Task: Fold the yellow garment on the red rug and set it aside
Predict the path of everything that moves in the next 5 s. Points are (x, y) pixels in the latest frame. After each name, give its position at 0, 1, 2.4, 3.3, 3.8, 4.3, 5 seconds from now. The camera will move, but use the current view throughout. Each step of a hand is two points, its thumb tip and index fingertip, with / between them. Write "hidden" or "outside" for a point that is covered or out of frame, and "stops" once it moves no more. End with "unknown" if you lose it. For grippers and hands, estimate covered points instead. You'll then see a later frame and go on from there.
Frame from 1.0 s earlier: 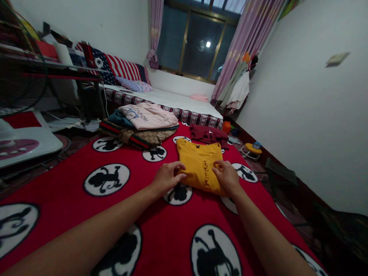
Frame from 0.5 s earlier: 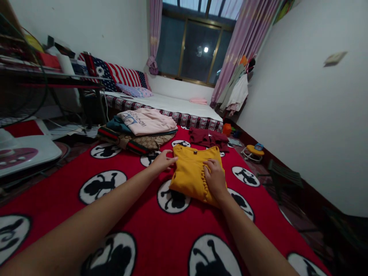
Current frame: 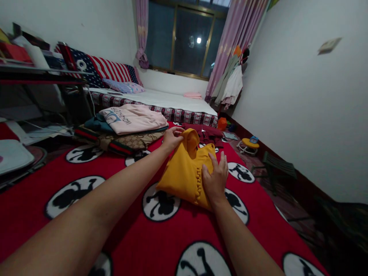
yellow garment: (189, 172) (197, 175) (197, 176) (199, 177) (199, 182) (197, 180) (202, 131)
left hand: (184, 141)/(184, 134) (188, 167)/(186, 155) (182, 165)/(171, 153) (175, 168)/(184, 159) (184, 171)/(191, 169) (177, 159)/(181, 154) (171, 153)/(173, 150)
right hand: (205, 165)/(209, 154) (194, 157)/(194, 158) (204, 166)/(210, 158) (200, 158)/(198, 154) (186, 157)/(185, 137) (191, 149)/(187, 143) (212, 126)/(222, 124)

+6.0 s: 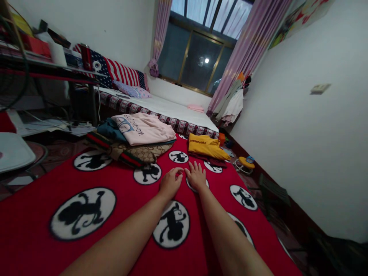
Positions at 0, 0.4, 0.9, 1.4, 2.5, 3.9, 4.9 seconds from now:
right hand: (185, 169)/(190, 163) (181, 186)/(184, 175) (169, 197)/(170, 175) (169, 197)/(170, 176) (169, 197)/(168, 179) (166, 197)/(170, 176) (166, 197)/(168, 178)

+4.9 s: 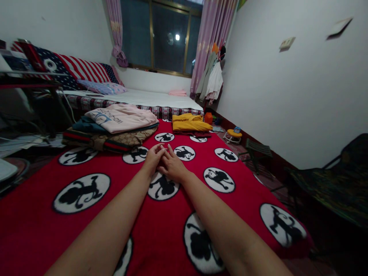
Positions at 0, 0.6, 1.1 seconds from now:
left hand: (167, 149)/(165, 145) (147, 135)/(150, 127) (121, 124)/(107, 115)
right hand: (157, 169)/(155, 153) (166, 156)/(163, 154) (164, 157)/(162, 156)

